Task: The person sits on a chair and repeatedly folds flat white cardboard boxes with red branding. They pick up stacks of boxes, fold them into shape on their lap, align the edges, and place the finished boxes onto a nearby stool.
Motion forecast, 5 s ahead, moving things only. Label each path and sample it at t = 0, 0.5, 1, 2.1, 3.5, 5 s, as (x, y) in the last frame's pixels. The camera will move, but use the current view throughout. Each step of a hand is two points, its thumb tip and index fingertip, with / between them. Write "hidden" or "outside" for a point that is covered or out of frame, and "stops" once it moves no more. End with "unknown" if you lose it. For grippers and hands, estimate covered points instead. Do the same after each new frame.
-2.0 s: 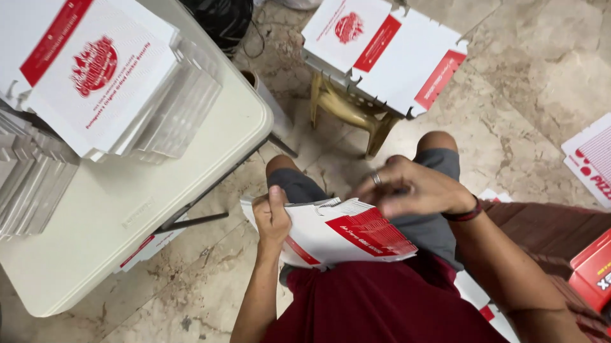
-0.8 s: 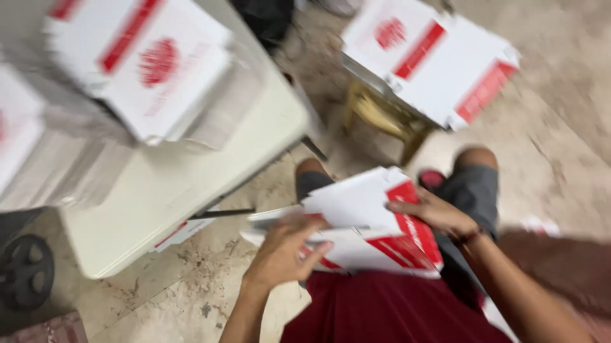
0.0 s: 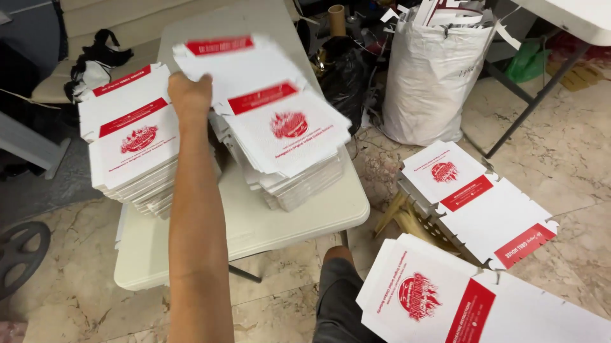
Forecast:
first bundle of flat white-and-red boxes: (430, 322) (484, 342) (476, 199) (476, 193) (475, 193) (471, 192)
thin bunch of flat white-and-red boxes: (263, 98) (280, 121) (280, 121) (280, 121) (280, 121) hidden
left hand: (206, 70)/(182, 64) (404, 264)/(399, 236) (431, 152)/(433, 143) (417, 175)/(420, 158) (412, 166)/(402, 151) (268, 196)/(231, 178)

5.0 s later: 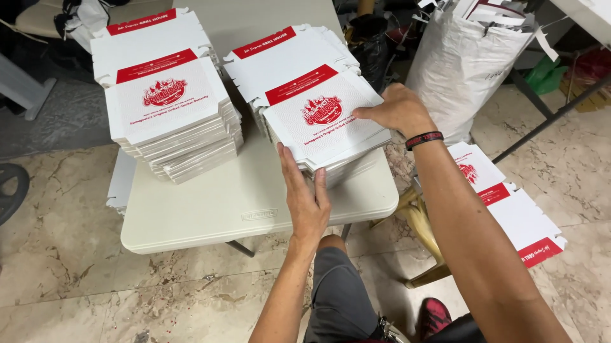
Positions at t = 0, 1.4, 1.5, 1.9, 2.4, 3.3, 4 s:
second bundle of flat white-and-red boxes: (304, 91) (302, 90) (307, 82) (311, 69) (333, 58) (377, 305) (337, 159)
left hand: (320, 169)/(283, 145) (317, 170)/(280, 148) (319, 186)/(286, 158) (310, 281)/(303, 278) (302, 260)/(298, 256) unknown
right hand: (350, 115)/(384, 103) (360, 90)/(364, 94) (362, 98)/(366, 95) (387, 84)/(382, 77) (422, 78)/(408, 59) (464, 264)/(441, 247) (428, 154)/(450, 117)

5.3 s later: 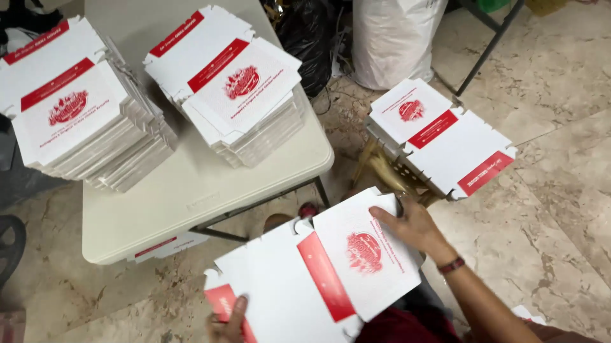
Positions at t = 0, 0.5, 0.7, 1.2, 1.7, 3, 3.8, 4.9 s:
second bundle of flat white-and-red boxes: (323, 274) (309, 301) (311, 282) (300, 294) (316, 284) (313, 290) (312, 286) (307, 287)
left hand: (247, 295)/(237, 310) (259, 291)/(260, 284) (258, 295)/(259, 290) (267, 247)/(263, 239) (255, 257)/(276, 278) (250, 277)/(267, 297) (251, 275)/(269, 294) (252, 275)/(267, 291)
right hand: (374, 207)/(385, 188) (311, 237)/(329, 240) (308, 237)/(331, 228) (292, 259)/(315, 247) (358, 255)/(342, 253) (346, 268)/(329, 247) (339, 265)/(321, 247) (337, 292)/(318, 258)

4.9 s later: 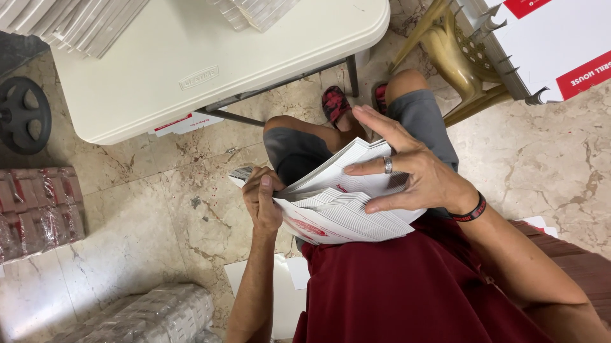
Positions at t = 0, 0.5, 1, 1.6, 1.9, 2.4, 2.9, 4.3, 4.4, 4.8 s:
left hand: (266, 178)/(283, 195) (267, 178)/(284, 195) (268, 177)/(286, 194) (270, 178)/(286, 194) (270, 177)/(286, 194) (272, 176)/(288, 192) (273, 176)/(288, 193) (274, 174)/(291, 190) (275, 174)/(291, 190) (302, 140)/(312, 162)
right hand: (366, 213)/(348, 171) (362, 178)/(345, 173) (362, 207)/(348, 175) (353, 215)/(341, 180) (354, 207)/(343, 178) (351, 206)/(335, 180) (349, 200)/(339, 179) (344, 207)/(331, 183) (344, 202)/(332, 183) (370, 177)/(361, 164)

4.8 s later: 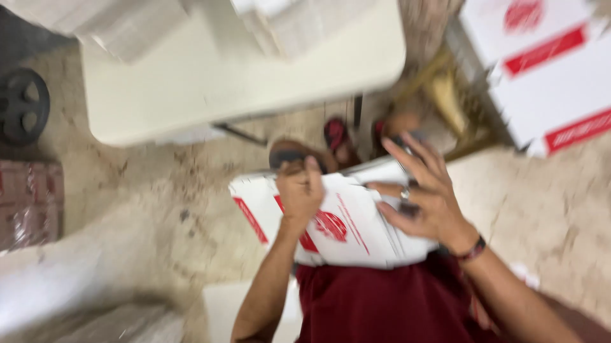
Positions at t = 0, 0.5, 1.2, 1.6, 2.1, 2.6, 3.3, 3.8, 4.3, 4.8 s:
second bundle of flat white-and-red boxes: (325, 217) (361, 192) (357, 188) (359, 192) (370, 238) (372, 207) (382, 207) (301, 45) (299, 48) (537, 28)
single flat white-and-red box: hidden outside outside outside outside (373, 192) hidden hidden hidden hidden
left hand: (314, 160)/(319, 182) (436, 98)/(453, 77) outside outside (462, 135)/(461, 127) (289, 207)/(272, 173) (292, 185)/(293, 180) (178, 95)/(142, 74) (217, 110)/(109, 58) outside
right hand: (378, 199)/(370, 187) (431, 171)/(445, 142) (425, 168)/(442, 140) (428, 160)/(450, 126) (529, 52)/(520, 35) (452, 174)/(458, 166) (473, 204)/(478, 182) (428, 40)/outside outside (604, 71)/outside

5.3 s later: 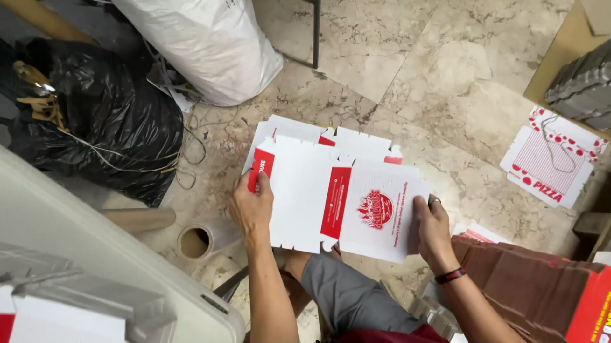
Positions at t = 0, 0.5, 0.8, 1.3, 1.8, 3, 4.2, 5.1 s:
second bundle of flat white-and-red boxes: (337, 202) (327, 168) (326, 169) (324, 166) (326, 174) stops
left hand: (262, 171)/(253, 168) (268, 133)/(248, 137) (263, 139)/(256, 150) (261, 155)/(232, 151) (339, 235)/(332, 225) (352, 243)/(335, 226) (266, 201)/(256, 206) (265, 200)/(246, 206)
right hand: (419, 192)/(425, 188) (400, 171)/(418, 169) (373, 169)/(393, 180) (396, 139)/(416, 136) (356, 124)/(366, 141) (359, 129)/(362, 140) (302, 119)/(317, 117) (314, 112)/(323, 116)

